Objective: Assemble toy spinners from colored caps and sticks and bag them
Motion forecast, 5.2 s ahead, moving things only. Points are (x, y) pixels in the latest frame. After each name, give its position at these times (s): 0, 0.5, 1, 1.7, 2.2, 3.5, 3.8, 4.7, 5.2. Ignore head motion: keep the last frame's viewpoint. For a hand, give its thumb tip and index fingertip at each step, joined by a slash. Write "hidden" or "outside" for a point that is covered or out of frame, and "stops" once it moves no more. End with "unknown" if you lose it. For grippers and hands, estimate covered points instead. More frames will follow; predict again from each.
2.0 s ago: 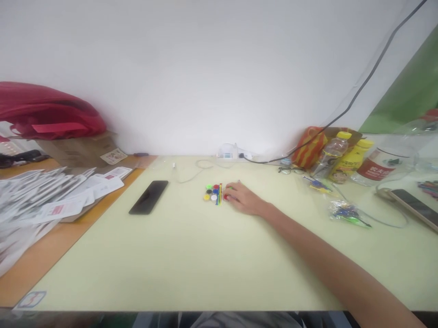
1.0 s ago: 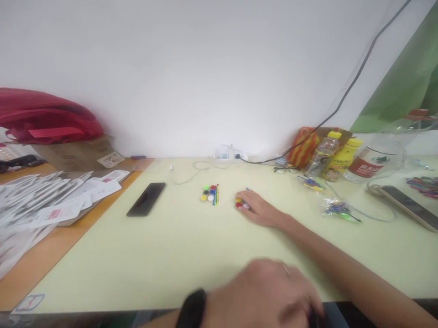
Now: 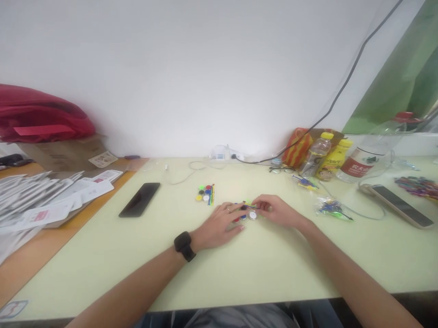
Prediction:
lime green cap: (248, 202) (238, 211) (238, 205) stops
red cap: (237, 219) (237, 219) (237, 220) (234, 209) hidden (240, 215) (240, 215) (240, 215) (243, 208)
blue cap: (243, 217) (243, 217) (243, 217) (243, 217) (253, 212) (249, 208) stops
blue stick: (250, 206) (251, 193) (256, 194) stops
left hand: (244, 229)/(254, 213) (239, 217)/(239, 213) (242, 227)/(249, 218) (233, 212)/(236, 213) (245, 233)/(253, 215) (240, 222)/(246, 214) (239, 222)/(245, 214) (237, 219)/(240, 217) (238, 222)/(242, 209)
right hand: (255, 211)/(251, 209) (264, 197)/(261, 198) (267, 195)/(264, 195) (264, 207)/(264, 209) (266, 206)/(267, 208) (267, 208)/(265, 210) (271, 199)/(270, 201) (258, 217)/(257, 215) (250, 219)/(241, 210)

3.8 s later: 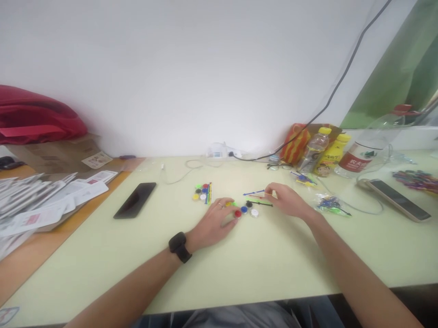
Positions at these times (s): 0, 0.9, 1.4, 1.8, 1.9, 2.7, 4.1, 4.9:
yellow cap: (229, 204) hidden hidden (229, 210) (229, 211) (231, 212) (236, 213) (235, 210)
red cap: (237, 213) (237, 213) (240, 206) (242, 201) stops
yellow stick: hidden (259, 206) (254, 213) (251, 211) (250, 211) (244, 209) (238, 210) (234, 210)
left hand: (237, 221)/(243, 213) (234, 218)/(237, 216) (235, 221)/(239, 208) (230, 215)/(234, 208) (230, 214)/(235, 208) (238, 218)/(237, 212) (236, 216)/(242, 213) (234, 213)/(232, 208)
right hand: (269, 197)/(268, 198) (255, 215)/(255, 214) (248, 218)/(238, 208) (248, 213)/(240, 201) (246, 215)/(238, 204) (243, 211)/(247, 214) (244, 210)/(243, 209) (249, 202)/(262, 220)

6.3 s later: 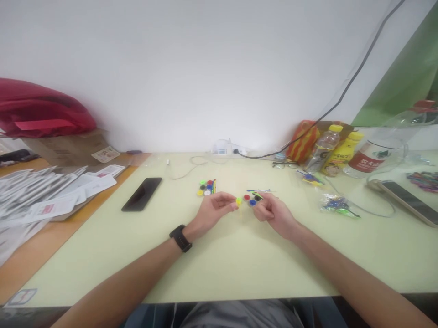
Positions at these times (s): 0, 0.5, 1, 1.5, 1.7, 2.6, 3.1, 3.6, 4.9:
yellow cap: (238, 203) (240, 205) (241, 209) (239, 206) (239, 206) (241, 208) (239, 205) (239, 205) (228, 191)
yellow stick: (238, 203) (241, 205) (242, 212) (241, 209) (240, 209) (241, 208) (239, 205) (240, 207) (227, 190)
left hand: (238, 207)/(236, 201) (240, 210)/(239, 205) (240, 212)/(240, 207) (239, 208)/(238, 203) (239, 209)/(239, 204) (240, 211)/(241, 207) (238, 208)/(238, 203) (239, 208)/(239, 204) (226, 191)/(230, 189)
right hand: (259, 193)/(271, 216) (247, 205)/(250, 205) (250, 202)/(247, 197) (253, 201)/(260, 218) (252, 201)/(247, 190) (245, 208)/(245, 206) (251, 199)/(253, 180) (255, 195)/(265, 209) (268, 197)/(265, 200)

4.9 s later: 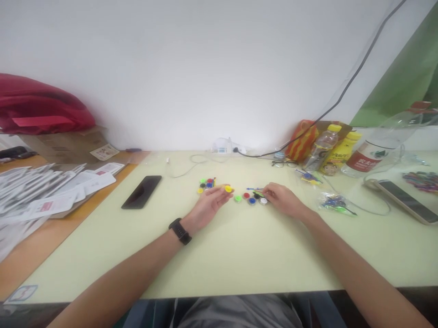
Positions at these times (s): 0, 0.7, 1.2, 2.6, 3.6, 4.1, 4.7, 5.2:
yellow cap: (228, 189) (228, 188) (231, 191) (236, 199) (238, 202) (241, 209) (233, 199) (232, 198)
yellow stick: (227, 188) (227, 188) (229, 190) (237, 200) (240, 202) (243, 209) (233, 199) (232, 199)
lime green stick: (261, 193) (263, 190) (250, 194) (247, 195) hidden hidden (250, 191) (251, 192)
left hand: (226, 189)/(230, 187) (226, 189)/(229, 187) (227, 191)/(230, 188) (234, 200)/(236, 196) (236, 202)/(237, 199) (238, 205)/(240, 203) (233, 199)/(235, 197) (232, 199)/(233, 199)
right hand: (267, 195)/(264, 198) (267, 194)/(270, 196) (248, 197)/(248, 200) (245, 196)/(246, 202) (245, 197)/(248, 203) (246, 197)/(247, 201) (253, 191)/(252, 200) (251, 195)/(247, 190)

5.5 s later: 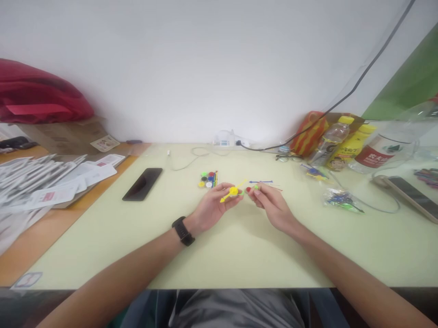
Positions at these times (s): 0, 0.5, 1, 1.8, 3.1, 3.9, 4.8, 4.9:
yellow cap: (233, 191) (233, 191) (237, 194) (244, 202) hidden (297, 189) stops
yellow stick: (231, 193) (231, 191) (237, 194) (242, 203) hidden hidden (296, 189) (296, 189)
lime green stick: (257, 187) (253, 187) (260, 199) (260, 206) hidden (261, 179) (249, 202) (250, 202)
left hand: (233, 191)/(235, 190) (231, 190)/(235, 184) (236, 193)/(240, 192) (243, 198)/(246, 197) (233, 206)/(239, 194) (234, 204)/(244, 193) (245, 207)/(246, 201) (245, 208)/(246, 200)
right hand: (256, 191)/(253, 201) (254, 194)/(252, 188) (253, 198)/(248, 200) (251, 205)/(245, 204) (285, 179)/(280, 177) (265, 184)/(260, 183) (249, 208)/(243, 204) (250, 207)/(244, 204)

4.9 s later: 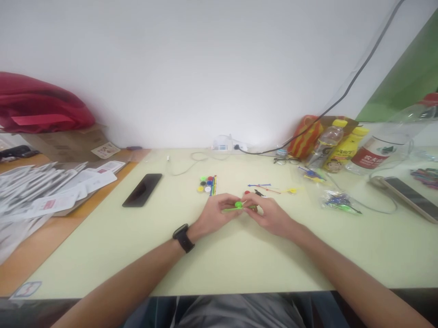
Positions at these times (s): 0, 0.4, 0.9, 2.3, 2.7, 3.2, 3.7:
lime green stick: (248, 206) (244, 206) (242, 203) (241, 208) (242, 206) (240, 203) (239, 201)
left hand: (243, 211)/(244, 204) (243, 211)/(245, 206) (241, 208)/(242, 206) (240, 207)/(238, 200) (237, 203)/(237, 198) stops
right hand: (248, 210)/(242, 207) (248, 211)/(242, 207) (249, 205)/(248, 207) (244, 206)/(245, 205) (253, 194)/(253, 178) (249, 202)/(252, 202) (250, 199)/(251, 181)

